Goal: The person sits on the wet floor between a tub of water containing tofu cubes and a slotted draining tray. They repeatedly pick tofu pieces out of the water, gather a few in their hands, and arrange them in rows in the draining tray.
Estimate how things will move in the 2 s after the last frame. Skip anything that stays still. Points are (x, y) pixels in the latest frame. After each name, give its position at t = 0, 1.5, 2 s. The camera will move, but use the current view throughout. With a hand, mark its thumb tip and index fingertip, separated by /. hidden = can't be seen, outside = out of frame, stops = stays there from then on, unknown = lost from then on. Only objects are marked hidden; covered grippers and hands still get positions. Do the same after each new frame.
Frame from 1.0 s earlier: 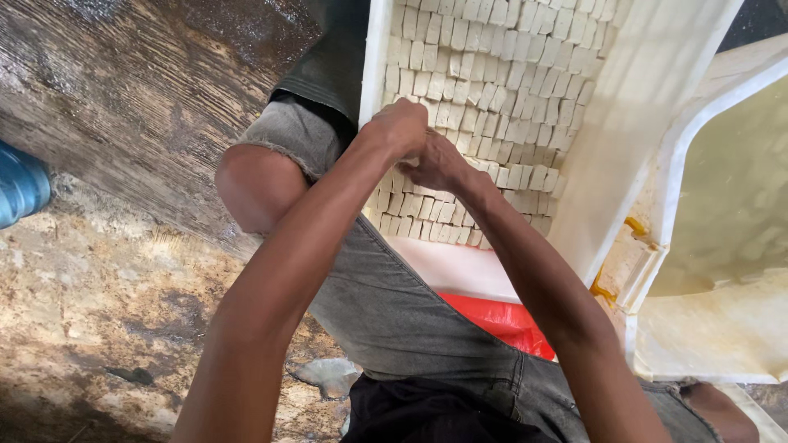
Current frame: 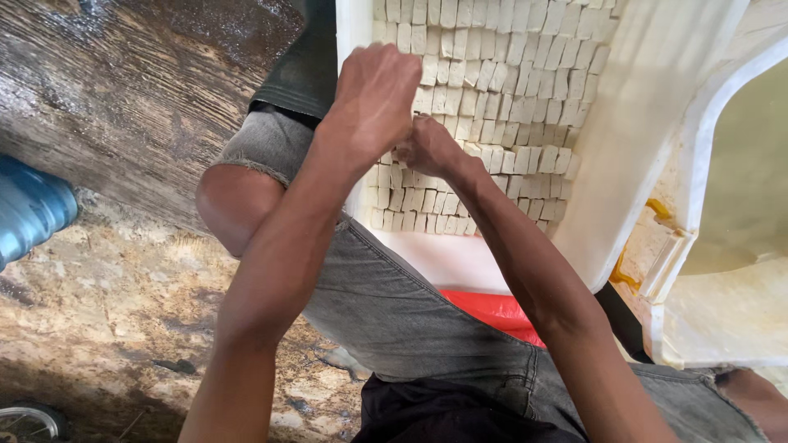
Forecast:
small bunch of white tofu pieces: (401, 153) (564, 167) hidden
left hand: (395, 107)/(395, 94) (558, 176)/(564, 158) (552, 178)/(549, 164)
right hand: (394, 151)/(390, 137) (566, 148)/(575, 129) (547, 158)/(551, 131)

